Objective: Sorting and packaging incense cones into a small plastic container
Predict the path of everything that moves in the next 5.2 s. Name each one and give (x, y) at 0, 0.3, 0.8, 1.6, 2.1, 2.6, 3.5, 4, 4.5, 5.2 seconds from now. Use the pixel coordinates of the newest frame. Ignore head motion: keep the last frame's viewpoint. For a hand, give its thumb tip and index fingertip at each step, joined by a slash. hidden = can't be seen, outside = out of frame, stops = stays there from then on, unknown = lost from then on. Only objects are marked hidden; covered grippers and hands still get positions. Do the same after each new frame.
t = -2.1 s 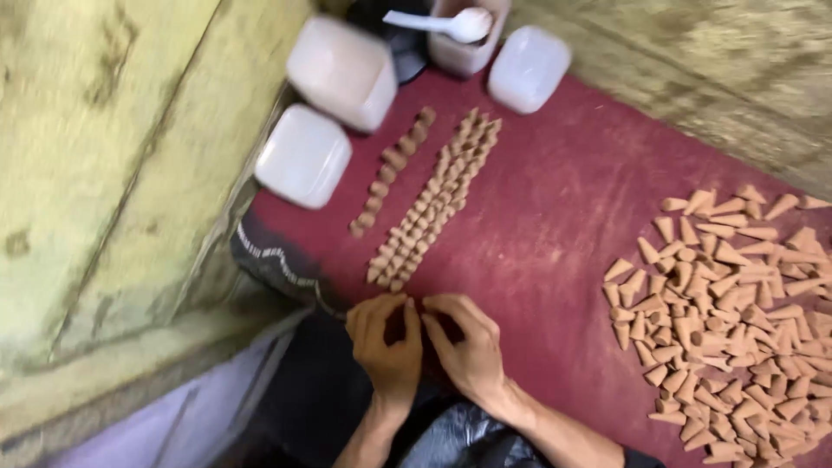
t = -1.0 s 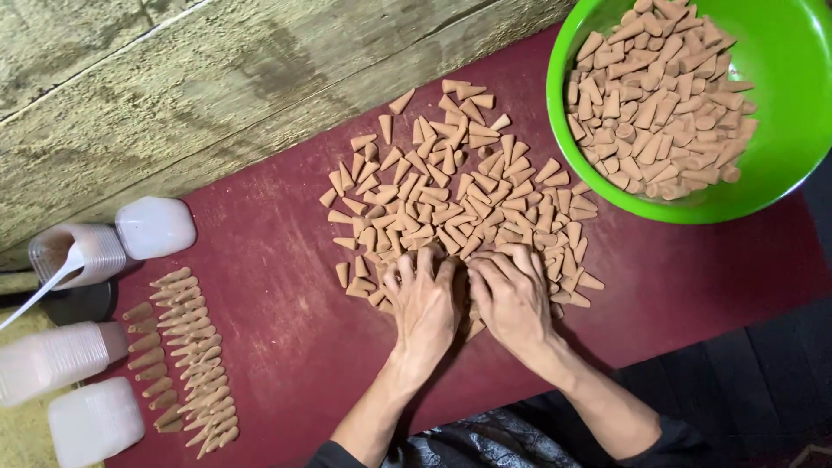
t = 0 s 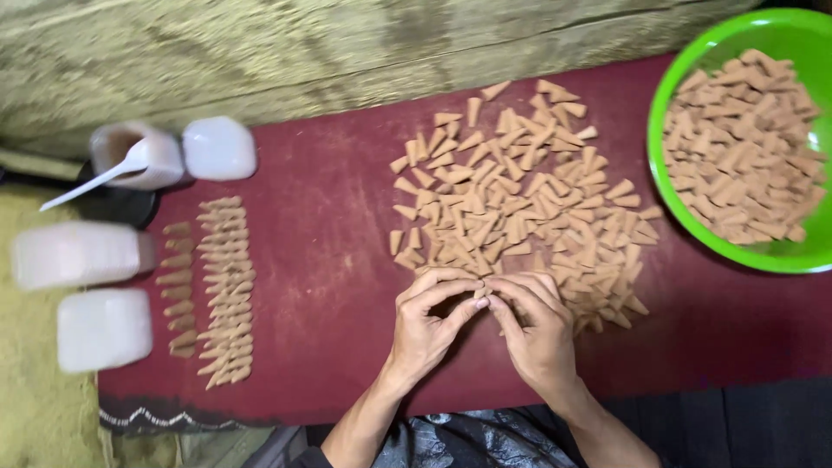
small brown incense cone: (480, 292) (405, 318) (270, 383) (214, 388) stops
left hand: (485, 300)/(480, 284) (395, 329)/(389, 316) (240, 399)/(229, 400) (175, 412)/(175, 405) (181, 406)/(170, 403) (210, 406)/(188, 422) (558, 248)/(556, 240) (576, 239)/(570, 238) (570, 250)/(568, 249) (561, 278)/(561, 266)
right hand: (492, 296)/(489, 285) (401, 324)/(399, 316) (249, 405)/(241, 396) (208, 425)/(196, 401) (208, 425)/(198, 401) (289, 391)/(284, 379) (579, 248)/(582, 234) (609, 243)/(600, 235) (614, 253)/(614, 233) (573, 279)/(576, 275)

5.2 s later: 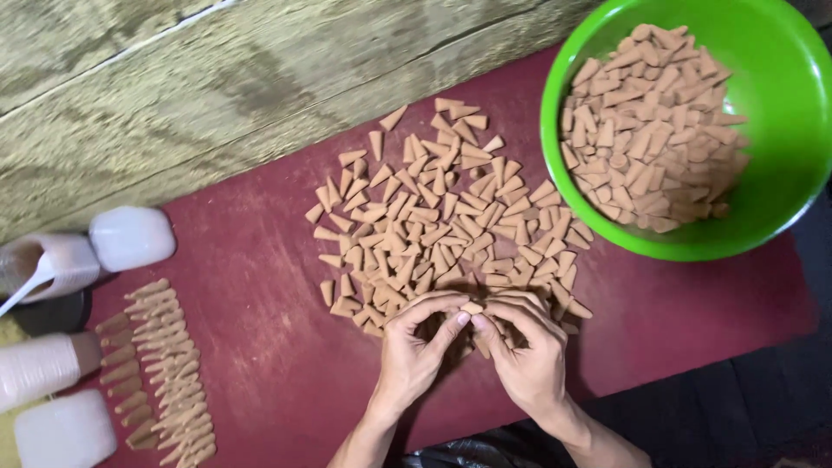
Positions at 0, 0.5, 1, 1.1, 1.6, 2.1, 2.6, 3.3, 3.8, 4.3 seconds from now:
small brown incense cone: (472, 308) (381, 353) (272, 428) (255, 443) outside outside outside stops
left hand: (466, 316)/(468, 300) (363, 365)/(365, 355) (238, 460)/(239, 450) outside/(218, 466) outside outside outside outside outside (276, 420)/(277, 450)
right hand: (476, 317)/(481, 309) (372, 367)/(366, 348) (258, 451)/(252, 441) (238, 467)/(229, 457) outside outside outside outside outside (302, 410)/(289, 396)

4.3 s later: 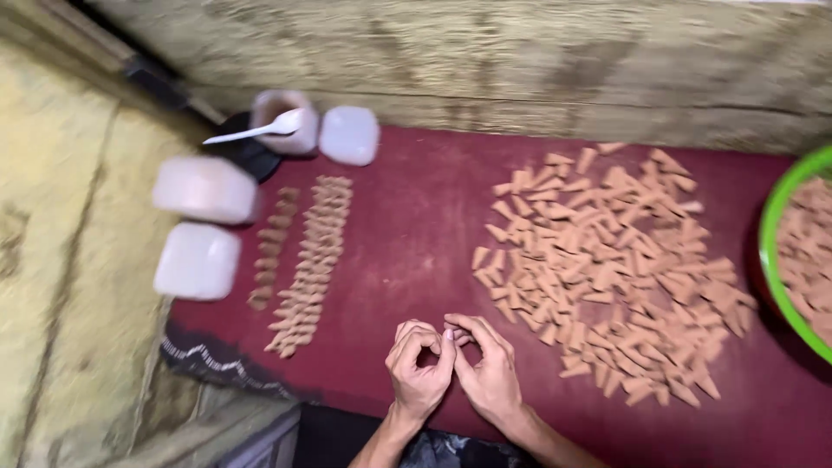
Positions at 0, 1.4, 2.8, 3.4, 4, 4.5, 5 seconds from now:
small brown incense cone: hidden hidden (444, 336) (322, 372) (294, 355) stops
left hand: (445, 330)/(436, 355) (649, 234)/(653, 223) (434, 340)/(432, 328) (305, 374)/(297, 373) (276, 365)/(270, 365) (275, 362)/(271, 359) (287, 356)/(273, 361)
right hand: (451, 338)/(446, 320) (672, 238)/(674, 225) (440, 349)/(442, 327) (312, 389)/(300, 372) (288, 376)/(282, 358) (290, 373)/(284, 357) (292, 370)/(284, 356)

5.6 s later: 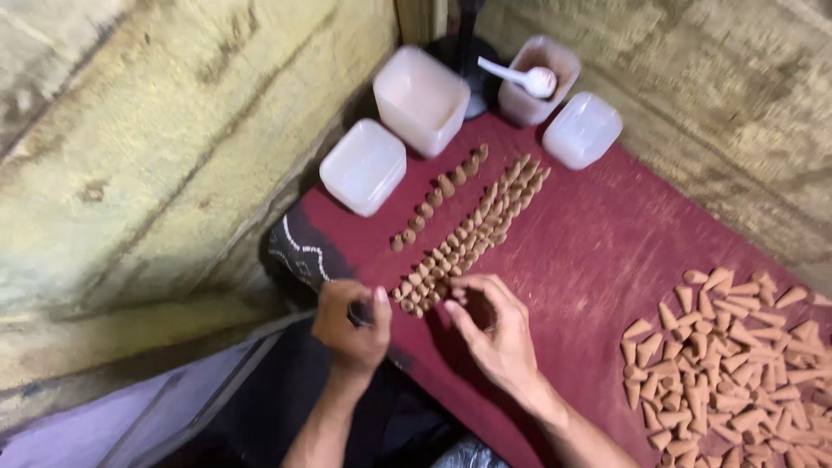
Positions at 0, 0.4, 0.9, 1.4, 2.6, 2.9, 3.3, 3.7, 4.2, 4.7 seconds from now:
small clear plastic container: (420, 91) (422, 99) (423, 101) (443, 101) (563, 371) stops
left hand: (379, 284)/(369, 293) (392, 78)/(378, 69) (386, 78)/(387, 77) (416, 103)/(396, 74) (558, 398)/(538, 342) (560, 400)/(540, 344) (541, 388)/(529, 355) (450, 364)/(441, 355) (396, 315)/(398, 310) (402, 311)/(404, 304)
right hand: (447, 303)/(451, 280) (429, 156)/(473, 87) (426, 143)/(464, 80) (450, 158)/(496, 94) (569, 404)/(615, 384) (569, 405)/(624, 381) (546, 419)/(628, 396) (485, 406)/(499, 391) (408, 326)/(414, 318) (412, 317)/(414, 313)

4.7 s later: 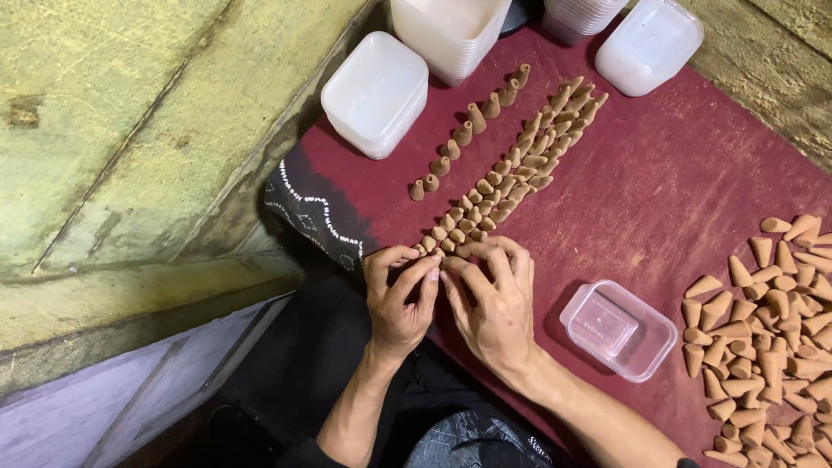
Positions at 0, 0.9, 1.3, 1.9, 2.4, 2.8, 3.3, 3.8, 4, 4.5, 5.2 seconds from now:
small brown incense cone: (420, 250) (420, 250) (420, 250) (420, 250) (420, 250) (420, 250) (420, 250) (420, 250) (420, 250) (421, 262) (596, 333)
small brown incense cone: (434, 259) (431, 270) (494, 313) (607, 303) (603, 295) stops
small brown incense cone: (443, 264) (446, 273) (546, 318) (627, 309) (617, 299) stops
left hand: (433, 264)/(437, 255) (435, 277)/(434, 273) (510, 328)/(514, 323) (639, 311)/(647, 306) (633, 299)/(638, 293) (635, 302)/(644, 293) (636, 298)/(649, 287) (488, 272)/(484, 254) (435, 254)/(428, 238) (425, 269)/(423, 256) (626, 346)/(626, 341)
right hand: (446, 271)/(448, 267) (454, 282)/(455, 275) (570, 339)/(577, 326) (662, 324)/(673, 317) (641, 305)/(645, 300) (642, 307)/(650, 296) (647, 311)/(655, 301) (541, 308)/(549, 298) (466, 283)/(470, 272) (433, 273)/(433, 268) (629, 349)/(634, 343)

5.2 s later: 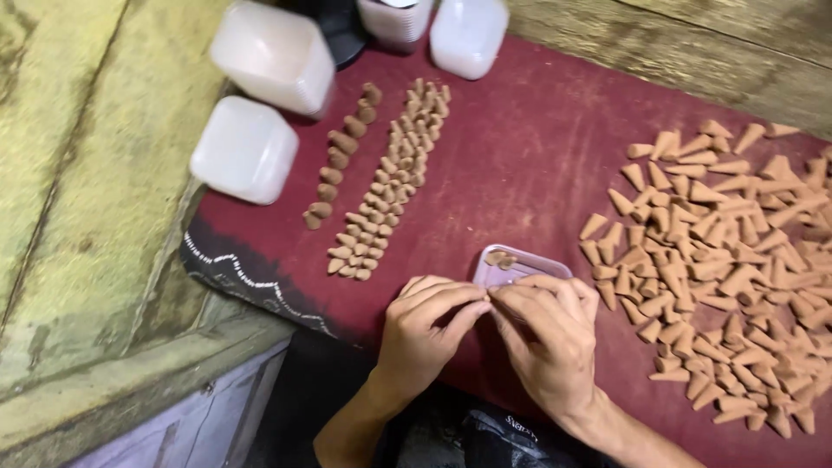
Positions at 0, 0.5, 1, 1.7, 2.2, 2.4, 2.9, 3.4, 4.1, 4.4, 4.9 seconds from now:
small brown incense cone: (486, 296) (499, 277) (511, 261) (506, 258) stops
left hand: (487, 300)/(483, 296) (539, 276)/(544, 266) (513, 259)/(521, 255) (509, 257)/(507, 257) (510, 254)/(514, 253) (509, 255)/(517, 254) (505, 258)/(511, 255) (508, 263)/(512, 254) (502, 260)/(504, 254) (500, 261)/(505, 256) (508, 265)/(516, 255)
right hand: (492, 302)/(494, 295) (544, 276)/(549, 268) (534, 270)/(536, 264) (525, 259)/(527, 260) (525, 262)/(527, 261) (527, 263)/(532, 261) (517, 267)/(523, 264) stops

